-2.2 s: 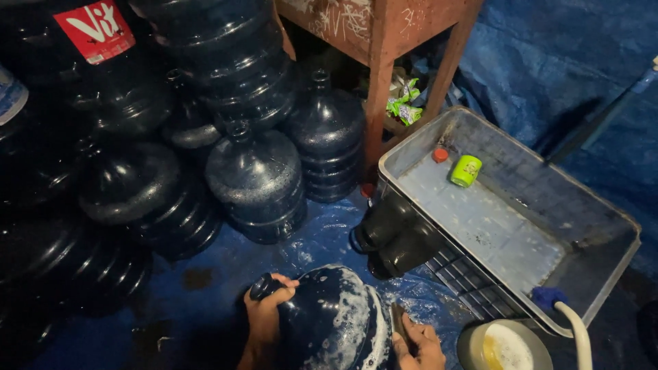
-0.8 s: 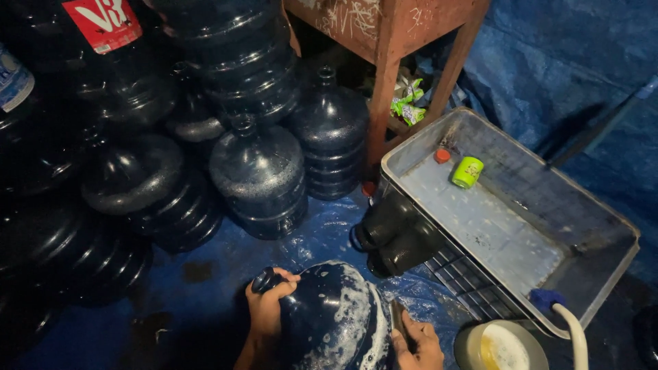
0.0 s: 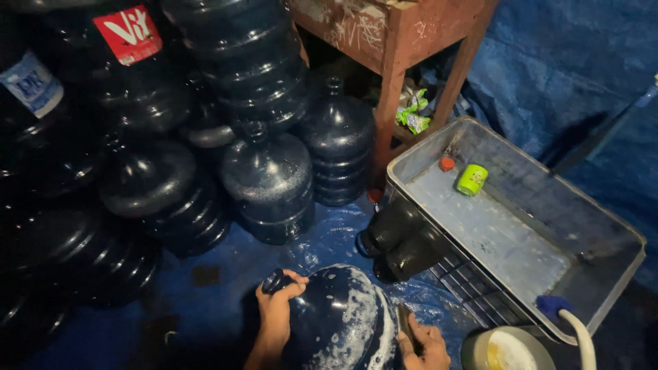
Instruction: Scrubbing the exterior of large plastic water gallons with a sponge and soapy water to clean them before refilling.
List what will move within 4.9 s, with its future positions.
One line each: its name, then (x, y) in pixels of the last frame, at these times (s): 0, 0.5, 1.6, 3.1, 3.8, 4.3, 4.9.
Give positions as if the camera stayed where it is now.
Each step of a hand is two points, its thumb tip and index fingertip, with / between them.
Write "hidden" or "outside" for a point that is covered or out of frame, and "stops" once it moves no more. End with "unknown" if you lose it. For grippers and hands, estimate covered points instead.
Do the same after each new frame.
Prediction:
soapy blue water gallon: (338, 323) (336, 328) (337, 332) (361, 347) (376, 336) (368, 332) (365, 333)
scrub brush: (404, 323) (406, 326) (406, 329) (499, 331) (449, 304) (405, 325) (412, 305)
left hand: (297, 290)/(297, 279) (305, 286)/(288, 267) (296, 288)/(289, 281) (306, 283)/(291, 276) (324, 298)/(309, 278) (306, 301)/(302, 282) (311, 297)/(298, 283)
right hand: (402, 341)/(410, 323) (403, 343)/(410, 325) (402, 347)/(409, 331) (492, 335)/(506, 340) (455, 320)/(450, 297) (396, 343)/(404, 315) (416, 317)/(416, 301)

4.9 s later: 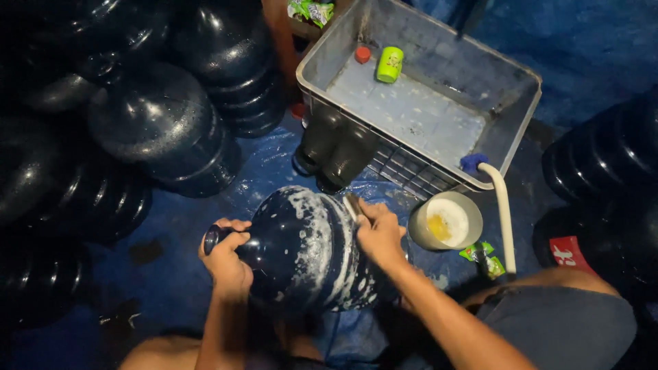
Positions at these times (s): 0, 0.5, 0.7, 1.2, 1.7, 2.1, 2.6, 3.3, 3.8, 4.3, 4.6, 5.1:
soapy blue water gallon: (314, 251) (314, 250) (307, 254) (307, 255) (310, 262) (311, 269) (310, 272) (332, 264) (322, 251) (313, 246) stops
scrub brush: (355, 210) (367, 227) (352, 217) (352, 237) (359, 225) (345, 224) (349, 228) (439, 227) (440, 213) (358, 211) (355, 227) (355, 224)
left hand: (249, 236)/(230, 227) (251, 236)/(230, 226) (241, 231)/(222, 224) (230, 229)/(210, 226) (238, 235)/(218, 231) (242, 241)/(224, 229) (227, 248)/(216, 231) (260, 256)/(253, 236) (239, 242)/(231, 230) (231, 239)/(220, 231) stops
right hand: (361, 219)/(358, 204) (363, 235)/(365, 219) (358, 229)/(355, 212) (370, 251)/(348, 230) (369, 236)/(353, 214) (356, 232)/(339, 210) (363, 241)/(345, 215) (444, 223)/(451, 226) (436, 214)/(448, 218) (369, 223)/(368, 200) (351, 249)/(355, 226) (358, 249)/(356, 229)

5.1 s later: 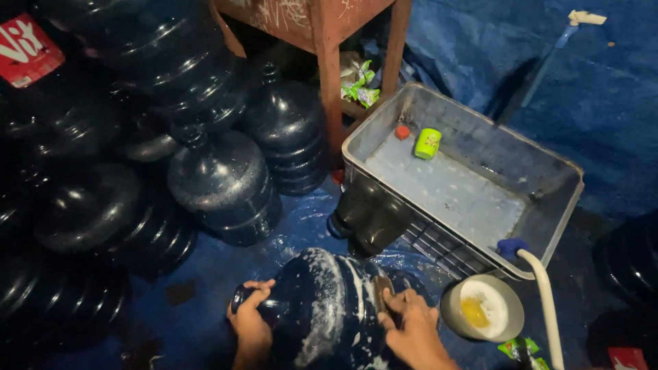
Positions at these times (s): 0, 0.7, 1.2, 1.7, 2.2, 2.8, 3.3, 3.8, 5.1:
soapy blue water gallon: (337, 310) (331, 302) (327, 307) (338, 308) (352, 328) (345, 322) (340, 314) (336, 315) (332, 307)
scrub brush: (382, 293) (387, 299) (387, 299) (387, 316) (388, 273) (373, 311) (367, 314) (375, 292) (349, 314)
left hand: (264, 296)/(257, 286) (265, 292)/(265, 285) (265, 293)/(263, 288) (268, 291)/(271, 287) (285, 304)/(281, 290) (276, 299)/(269, 291) (262, 291)/(255, 285) (264, 288)/(250, 290) (245, 292)/(241, 294)
right hand: (384, 319)/(383, 298) (386, 323)/(388, 302) (386, 324)/(391, 302) (381, 342)/(385, 315) (401, 284)/(393, 268) (365, 334)/(374, 301) (383, 344)/(367, 309) (398, 321)/(375, 289) (341, 342)/(348, 307)

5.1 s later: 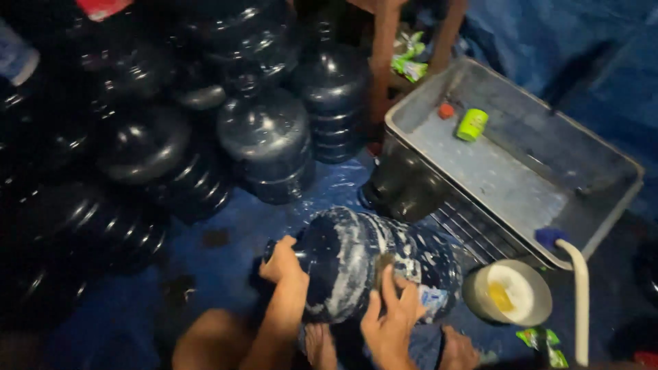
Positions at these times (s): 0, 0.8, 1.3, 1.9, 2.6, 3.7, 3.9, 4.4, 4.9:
soapy blue water gallon: (366, 266) (370, 263) (364, 264) (366, 264) (363, 264) (353, 283) (359, 292) (362, 277) (359, 271)
scrub brush: (385, 273) (380, 297) (369, 305) (395, 290) (455, 247) (500, 277) (498, 293) (498, 288) (447, 247)
left hand: (285, 239)/(280, 241) (287, 240)/(273, 261) (281, 240)/(277, 242) (280, 239)/(269, 255) (286, 236)/(281, 232) (310, 258)/(306, 241) (319, 271)/(312, 252) (303, 227)/(283, 219) (288, 242)/(271, 233)
right hand: (373, 298)/(385, 267) (365, 322)/(380, 297) (354, 328)/(368, 305) (380, 307)/(395, 284) (452, 267)/(462, 244) (499, 273)/(509, 282) (491, 278)/(502, 281) (505, 289)/(507, 296) (450, 257)/(456, 239)

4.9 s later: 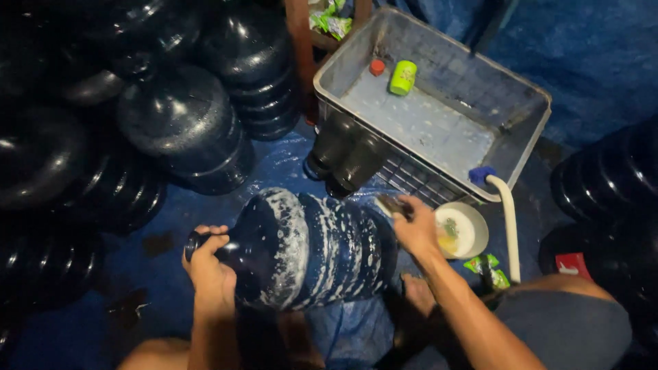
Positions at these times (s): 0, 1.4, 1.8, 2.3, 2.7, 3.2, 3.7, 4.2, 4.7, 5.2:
soapy blue water gallon: (308, 250) (291, 245) (300, 255) (301, 261) (299, 266) (290, 253) (266, 250) (290, 255) (313, 253) (303, 241)
scrub brush: (393, 208) (363, 226) (365, 228) (351, 233) (363, 232) (404, 207) (311, 227) (436, 186) (452, 237) (372, 211)
left hand: (228, 236)/(206, 231) (205, 229)/(180, 254) (218, 230)/(192, 239) (223, 229)/(198, 233) (212, 227)/(192, 241) (223, 254)/(192, 232) (186, 259)/(157, 233) (256, 249)/(235, 228) (249, 246)/(233, 224) (221, 215)/(194, 212)
right hand: (397, 217)/(400, 198) (378, 240)/(362, 217) (378, 237)/(359, 216) (366, 247)/(351, 229) (376, 240)/(356, 223) (407, 215)/(406, 201) (350, 254)/(310, 223) (437, 194)/(446, 182) (460, 237)/(458, 242) (379, 228)/(374, 204)

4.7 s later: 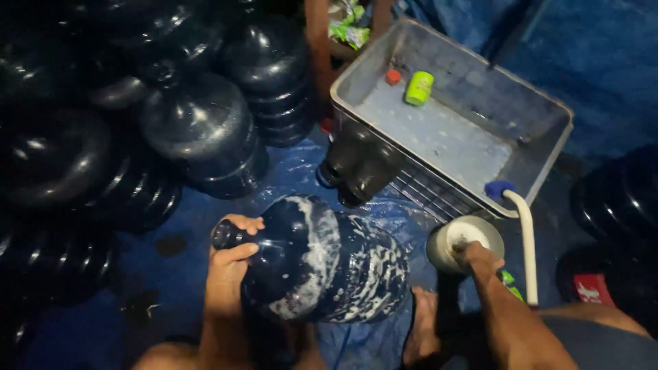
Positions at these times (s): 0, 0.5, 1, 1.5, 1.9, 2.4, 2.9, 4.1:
soapy blue water gallon: (321, 261) (311, 249) (307, 265) (312, 269) (313, 256) (305, 263) (312, 262) (286, 261)
scrub brush: (461, 250) (381, 221) (365, 237) (366, 245) (384, 233) (370, 247) (384, 238) (353, 238)
left hand: (259, 252)/(244, 230) (231, 221)/(206, 217) (239, 236)/(219, 230) (239, 226)/(222, 221) (256, 269)/(236, 242) (227, 232)/(211, 226) (240, 259)/(223, 240) (223, 234)/(203, 239)
right hand: (469, 249)/(467, 255) (387, 238)/(383, 214) (366, 241)/(367, 235) (368, 257)/(366, 240) (388, 243)/(385, 225) (377, 264)/(373, 241) (387, 246)/(385, 236) (354, 248)/(356, 235)

